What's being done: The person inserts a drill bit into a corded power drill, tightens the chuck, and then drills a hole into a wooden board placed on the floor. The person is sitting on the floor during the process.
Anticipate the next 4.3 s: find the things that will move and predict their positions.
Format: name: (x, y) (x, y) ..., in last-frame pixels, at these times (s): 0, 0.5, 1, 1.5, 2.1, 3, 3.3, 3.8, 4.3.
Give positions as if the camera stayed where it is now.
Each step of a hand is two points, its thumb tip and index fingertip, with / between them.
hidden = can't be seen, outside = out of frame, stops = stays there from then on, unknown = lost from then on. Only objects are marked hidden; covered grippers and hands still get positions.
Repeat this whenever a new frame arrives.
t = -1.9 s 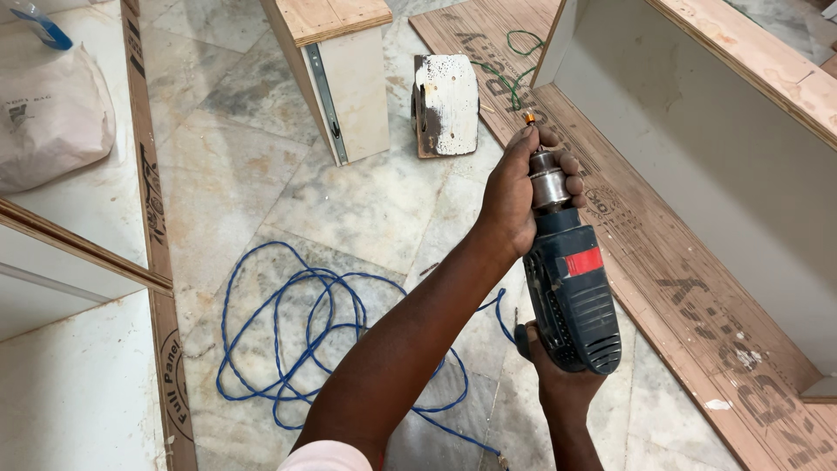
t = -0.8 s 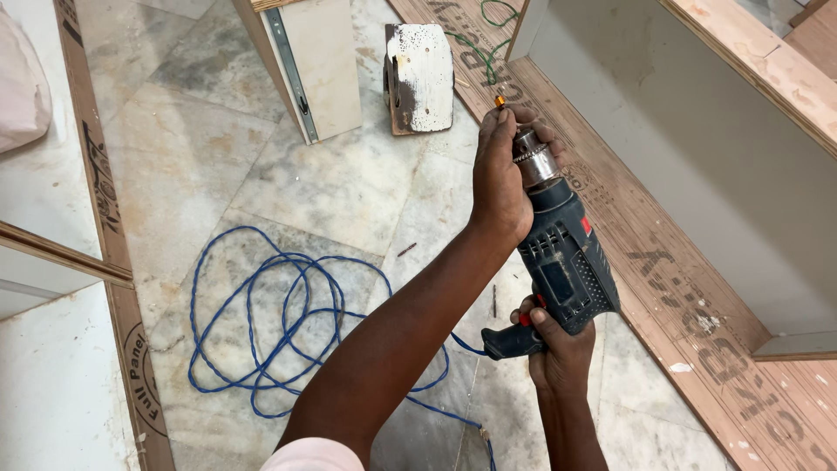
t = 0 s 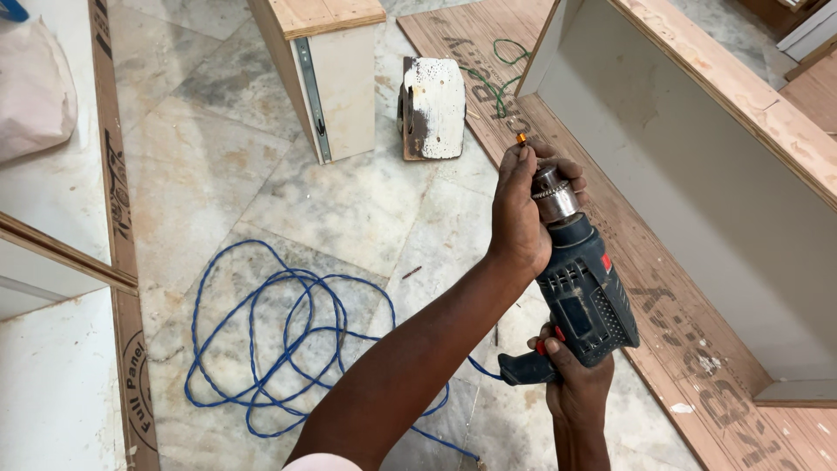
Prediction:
dark blue corded power drill: (583, 290) (589, 302) (600, 301) (581, 302) (579, 303) (578, 301) (573, 296) (576, 300) (575, 304)
drill bit with orange collar: (523, 141) (546, 147) (566, 155) (542, 131) (547, 130) (540, 136) (526, 140) (530, 134) (539, 132)
left hand: (525, 150)/(544, 155) (548, 155)/(568, 163) (565, 165)/(588, 170) (539, 139)/(557, 151) (544, 138)/(561, 154) (538, 144)/(550, 161) (526, 147)/(537, 161) (527, 142)/(543, 155) (538, 136)/(549, 155)
right hand: (548, 340)/(563, 318) (551, 350)/(564, 311) (555, 349)/(570, 311) (533, 354)/(558, 335) (533, 350)/(562, 332) (532, 353)/(553, 331) (537, 352)/(551, 327) (531, 348)/(551, 332) (531, 350)/(562, 328)

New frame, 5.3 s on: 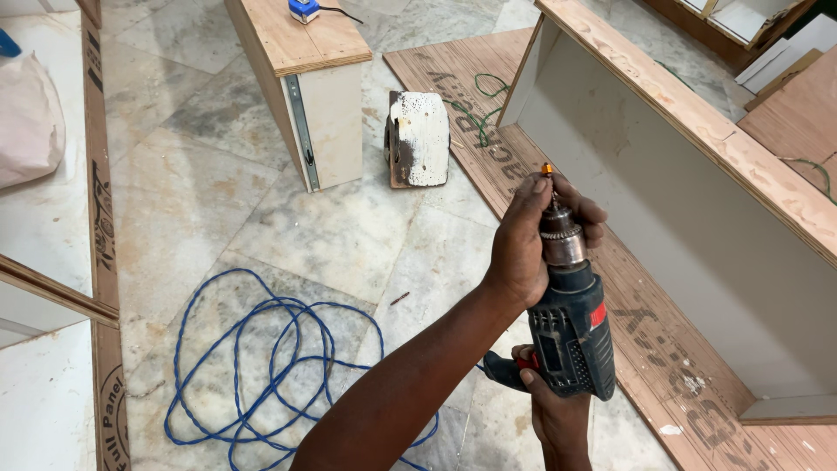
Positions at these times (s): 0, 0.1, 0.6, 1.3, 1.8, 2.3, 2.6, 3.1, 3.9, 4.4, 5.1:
dark blue corded power drill: (572, 330) (573, 329) (578, 324) (576, 323) (577, 323) (574, 324) (567, 326) (567, 331) (564, 327) (558, 324) (547, 323)
drill bit with orange collar: (548, 173) (551, 173) (540, 165) (536, 170) (538, 172) (525, 162) (530, 171) (544, 167) (541, 167) (531, 173) (529, 175)
left hand: (541, 180)/(561, 195) (545, 182)/(563, 194) (538, 180)/(554, 193) (536, 182)/(554, 189) (537, 182)/(555, 191) (529, 172)/(553, 184) (571, 204)/(572, 218) (594, 221)/(581, 230) (593, 228)/(576, 224) (572, 217)/(575, 235) (568, 229)/(569, 237)
right hand: (522, 371)/(535, 348) (524, 372)/(537, 347) (538, 374)/(554, 343) (544, 371)/(558, 345) (545, 368)/(561, 339) (531, 373)/(548, 350) (527, 371)/(562, 352) (521, 373)/(549, 345) (524, 372)/(577, 345) (519, 372)/(550, 353) (515, 370)/(577, 342)

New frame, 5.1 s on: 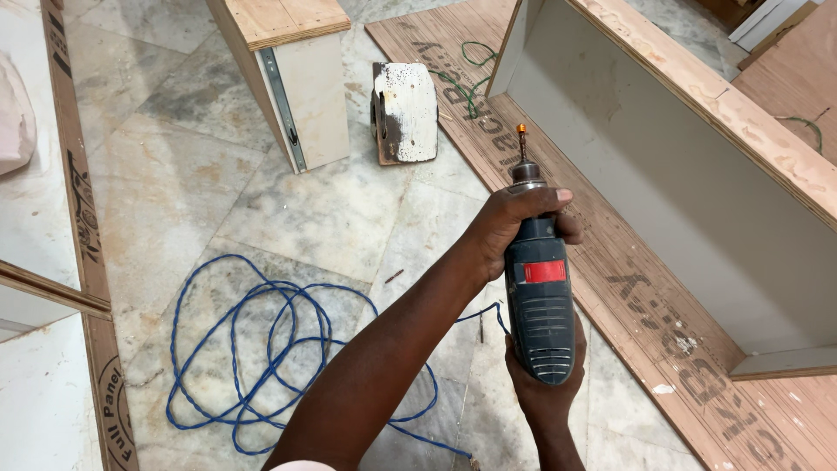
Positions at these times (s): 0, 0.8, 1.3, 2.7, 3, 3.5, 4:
dark blue corded power drill: (540, 293) (525, 295) (573, 295) (536, 293) (535, 293) (526, 294) (520, 296)
drill bit with orange collar: (522, 141) (514, 145) (526, 154) (503, 152) stops
left hand: (562, 195)/(563, 204) (552, 212)/(544, 213) (574, 215)/(576, 200) (545, 195)/(543, 208) (546, 198)/(545, 208) (548, 209)/(547, 221) (543, 215)/(533, 217)
right hand: (508, 341)/(570, 311) (502, 344)/(564, 305) (553, 368)/(543, 325) (508, 343)/(563, 308) (509, 344)/(564, 308) (507, 346)/(564, 307) (503, 349)/(558, 306)

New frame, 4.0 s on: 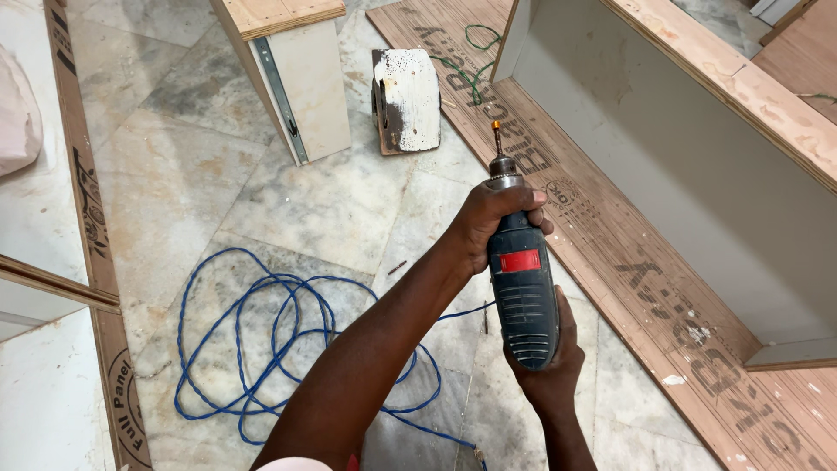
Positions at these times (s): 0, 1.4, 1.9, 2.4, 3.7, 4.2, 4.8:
dark blue corded power drill: (522, 281) (579, 279) (582, 283) (591, 297) (585, 296) stops
drill bit with orange collar: (497, 136) (518, 149) (530, 146) (579, 176) (565, 182) (573, 177) (570, 170)
left hand: (540, 196)/(530, 199) (508, 121)/(512, 132) (513, 127)/(532, 124) (564, 172)/(581, 159) (552, 166)/(560, 156) (562, 172)/(593, 155) (554, 162)/(586, 149)
right hand: (507, 335)/(562, 289) (570, 358)/(551, 314) (574, 356)/(551, 308) (588, 364)/(555, 315) stops

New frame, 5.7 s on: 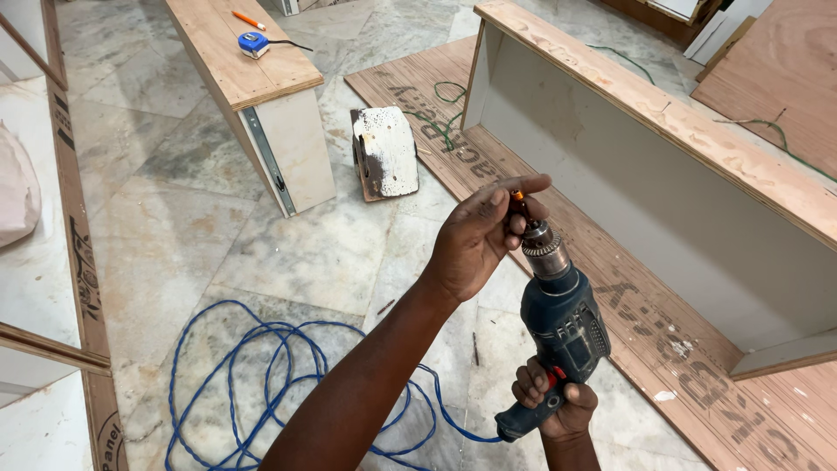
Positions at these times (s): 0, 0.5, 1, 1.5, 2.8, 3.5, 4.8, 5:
dark blue corded power drill: (564, 321) (564, 322) (562, 323) (558, 321) (556, 322) (552, 323) (630, 220) (619, 204)
drill bit with orange collar: (522, 205) (522, 206) (516, 205) (518, 202) (513, 203) (510, 202) (579, 175) (586, 176)
left hand: (499, 192)/(533, 180) (505, 197)/(532, 188) (505, 201)/(512, 194) (498, 190)/(525, 182) (493, 194)/(521, 177) (494, 196)/(514, 191) (598, 202)/(586, 219) (616, 189)/(596, 211)
right hand: (568, 387)/(536, 344) (568, 388)/(535, 344) (565, 389)/(536, 345) (563, 387)/(531, 343) (563, 388)/(528, 343) (562, 391)/(529, 355) (618, 241)/(619, 240) (602, 219)/(614, 223)

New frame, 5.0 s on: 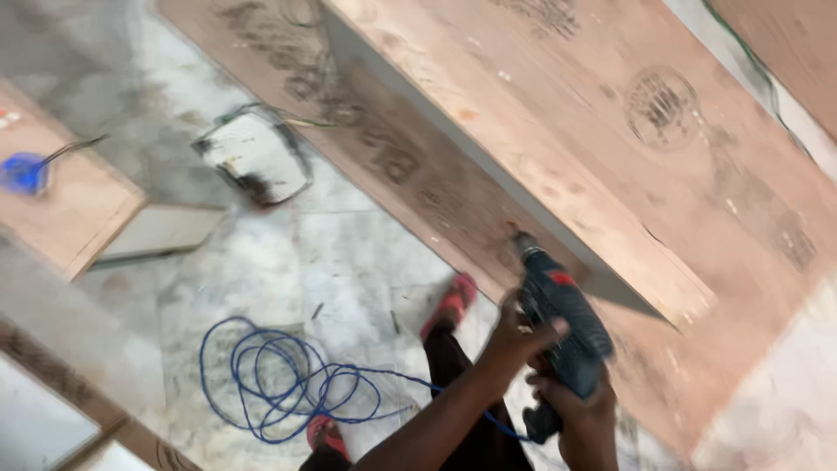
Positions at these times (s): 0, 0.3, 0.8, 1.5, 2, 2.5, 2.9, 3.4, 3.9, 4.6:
dark blue corded power drill: (565, 321) (557, 316) (570, 319) (609, 352) (632, 344) (619, 343) (625, 345) (605, 342) (629, 342) (601, 317)
drill bit with orange collar: (514, 228) (507, 227) (504, 222) (539, 253) (542, 234) (537, 234) (539, 237) (534, 233) (535, 238) (530, 218)
left hand: (562, 331)/(534, 295) (544, 286)/(536, 293) (566, 272)/(541, 280) (607, 282)/(571, 305) (466, 205)/(447, 213) (468, 194)/(456, 206) (468, 194)/(457, 204) (469, 195)/(458, 205) stops
right hand: (546, 386)/(561, 351) (548, 384)/(565, 353) (564, 403)/(579, 369) outside/(601, 436) (605, 421)/(646, 394) (597, 423)/(656, 396) (607, 430)/(669, 393) (606, 430)/(673, 335) (621, 427)/(685, 377) (587, 380)/(674, 331)

